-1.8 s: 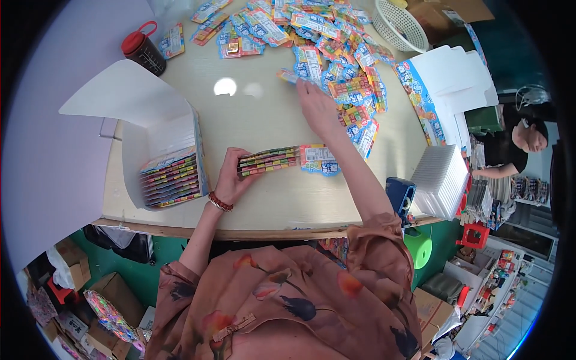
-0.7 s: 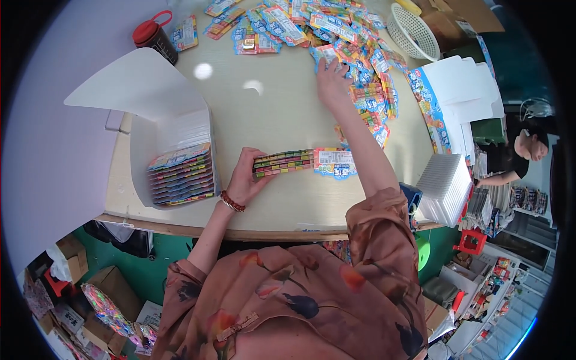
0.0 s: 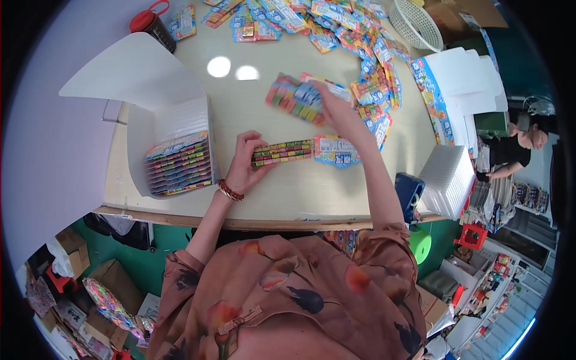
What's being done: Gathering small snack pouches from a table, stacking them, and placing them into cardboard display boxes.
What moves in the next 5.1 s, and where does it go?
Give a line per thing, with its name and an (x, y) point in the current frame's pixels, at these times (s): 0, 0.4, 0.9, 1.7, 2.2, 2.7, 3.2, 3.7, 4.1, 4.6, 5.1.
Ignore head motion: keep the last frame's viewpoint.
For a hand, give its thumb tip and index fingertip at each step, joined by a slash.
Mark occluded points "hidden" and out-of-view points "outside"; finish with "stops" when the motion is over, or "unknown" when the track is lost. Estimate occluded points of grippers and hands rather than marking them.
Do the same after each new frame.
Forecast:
stack of colorful snack pouches: (282, 152) (282, 155) (281, 163) (293, 191) (296, 185) stops
colorful snack pouch: (296, 99) (281, 138) hidden hidden hidden hidden hidden hidden hidden hidden hidden
colorful snack pouch: (331, 89) (323, 96) (316, 94) hidden hidden hidden hidden hidden hidden hidden hidden
colorful snack pouch: (339, 150) (339, 150) (339, 150) (344, 157) (311, 175) hidden hidden hidden hidden hidden hidden
colorful snack pouch: (381, 131) (381, 131) (381, 131) (381, 131) (381, 131) (381, 131) (376, 173) (368, 153) (358, 135) (330, 141) (310, 172)
colorful snack pouch: (369, 114) (369, 114) (369, 114) (369, 114) (369, 114) (369, 114) (369, 114) (369, 114) (369, 114) (369, 114) (344, 137)
left hand: (276, 163)/(266, 144) (279, 171)/(243, 120) (278, 180)/(260, 146) (283, 204)/(278, 171) (286, 203)/(270, 147) (286, 205)/(280, 149) unknown
right hand: (324, 107)/(313, 84) (306, 139)/(293, 136) (337, 107)/(318, 90) (355, 163)/(342, 145) (324, 177)/(311, 157) (317, 172)/(318, 152) (367, 188)/(380, 169) (365, 149)/(364, 148) (353, 133)/(350, 129) (345, 143)/(338, 131) (338, 134)/(342, 114)

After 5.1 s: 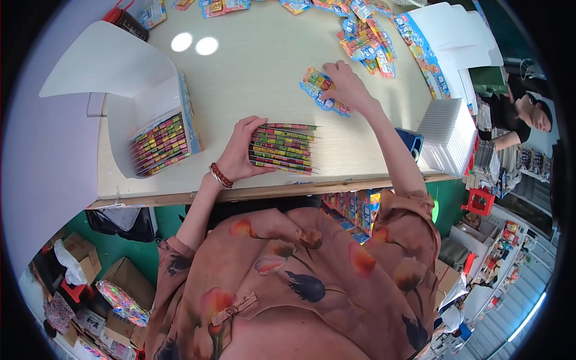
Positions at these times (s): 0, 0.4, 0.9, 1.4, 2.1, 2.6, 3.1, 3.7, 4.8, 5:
stack of colorful snack pouches: (282, 148) (282, 146) (282, 144) (286, 147) (277, 135) (277, 134) (278, 134) (278, 133) (143, 99) (155, 90)
colorful snack pouch: (325, 91) (310, 78) (309, 125) (295, 126) hidden hidden hidden hidden hidden hidden
left hand: (272, 170)/(265, 118) (273, 168)/(260, 110) (272, 169)/(253, 102) (274, 171)/(259, 109) (265, 159)/(247, 101) (268, 160)/(246, 99) (267, 160)/(245, 99) (267, 157)/(249, 102) (145, 123)/(112, 89) (155, 111)/(127, 77)
right hand: (321, 91)/(323, 70) (307, 87)/(314, 60) (333, 133)/(325, 130) (343, 148)/(324, 118) (317, 130)/(316, 103) (310, 130)/(305, 110) (313, 126)/(314, 105) (301, 155)/(315, 99) (173, 111)/(157, 60) (181, 103)/(173, 51)

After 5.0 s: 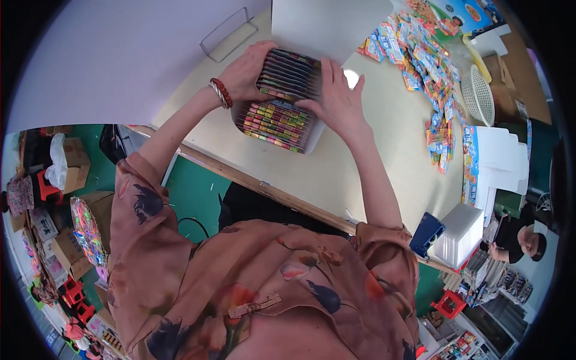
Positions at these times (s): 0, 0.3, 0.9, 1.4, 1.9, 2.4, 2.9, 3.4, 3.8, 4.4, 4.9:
stack of colorful snack pouches: (290, 75) (289, 73) (290, 72) (297, 75) (298, 78) (296, 74) (300, 75) (302, 71) stops
left hand: (275, 91)/(276, 44) (279, 93)/(287, 43) (272, 83)/(289, 47) (257, 83)/(288, 49) (274, 55)/(285, 54) (266, 66)/(280, 48) (263, 65)/(282, 55) (271, 77)/(273, 75) (266, 94)/(267, 89) (265, 91)/(268, 92) (270, 89)/(279, 80)
right hand: (301, 101)/(327, 58) (290, 95)/(304, 49) (295, 92)/(296, 47) (308, 83)/(311, 48) (333, 68)/(328, 66) (326, 74)/(323, 63) (327, 87)/(327, 78) (305, 95)/(302, 93) (304, 101)/(303, 97) (310, 108)/(308, 109) (309, 106)/(308, 103)

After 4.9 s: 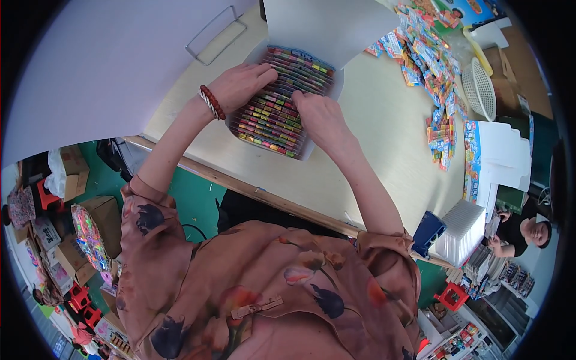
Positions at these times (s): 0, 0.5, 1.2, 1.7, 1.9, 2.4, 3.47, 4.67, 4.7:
stack of colorful snack pouches: (297, 73) (301, 78) (374, 160) (368, 159) (370, 160) (360, 157) (372, 158) (371, 147) (371, 146)
blue printed cardboard display box: (285, 101) (287, 102) (351, 168) (350, 163) (350, 159) (346, 157) (355, 161) (352, 149) (352, 148)
left hand: (260, 92)/(269, 81) (285, 97)/(292, 62) (316, 127)/(342, 111) (317, 126)/(327, 112) (311, 119)/(330, 107) (313, 142)/(334, 124) (328, 134)/(324, 124) (307, 186)/(323, 177) (309, 189)/(326, 180)
right hand: (302, 107)/(301, 104) (340, 79)/(357, 70) (396, 172)/(398, 168) (395, 146)/(393, 143) (383, 128)/(381, 121) (372, 135)/(374, 135) (357, 202)/(364, 196) (356, 188)/(362, 173) (361, 185)/(368, 171)

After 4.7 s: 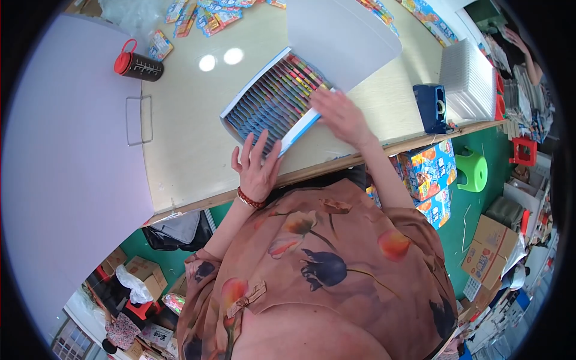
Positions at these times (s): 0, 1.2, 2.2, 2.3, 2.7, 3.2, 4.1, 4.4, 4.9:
blue printed cardboard display box: (275, 102) (296, 84) (295, 88) (295, 88) (294, 88) (293, 84) (295, 84) (300, 84) (301, 83)
left hand: (279, 159)/(281, 143) (250, 61)/(259, 52) (271, 135)/(270, 117) (270, 136)/(270, 120) (289, 136)/(295, 122) (289, 130)/(302, 123) (293, 130)/(304, 123) (304, 130)/(316, 121) (308, 133)/(324, 119)
right hand: (320, 120)/(310, 105) (325, 48)/(314, 47) (329, 128)/(327, 112) (329, 128)/(326, 114) (328, 132)/(325, 116) (328, 130)/(326, 125) (452, 141)/(447, 143) (426, 138)/(422, 139) (324, 128)/(316, 133)

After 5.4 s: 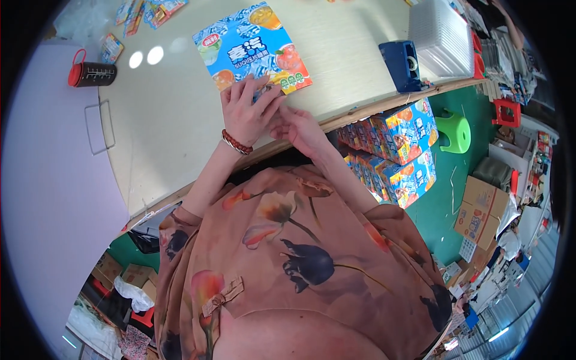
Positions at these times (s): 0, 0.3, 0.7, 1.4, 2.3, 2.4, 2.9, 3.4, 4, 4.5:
blue printed cardboard display box: (251, 54) (251, 57) (248, 62) (440, 216) hidden hidden hidden hidden hidden hidden
flat white and blue cardboard box blank: outside outside outside outside outside outside outside outside hidden (164, 59)
left hand: (279, 99)/(277, 88) (273, 102)/(281, 85) (222, 89)/(207, 73) (343, 157)/(368, 132) (294, 132)/(297, 100) (279, 129)/(279, 97) (259, 98)/(253, 67) unknown
right hand: (285, 103)/(274, 110) (329, 74)/(321, 80) (275, 53)/(279, 55) (426, 245)/(433, 235) (346, 208)/(345, 204) (333, 216)/(333, 212) (350, 111)/(352, 110) outside outside (218, 65)/(215, 41)

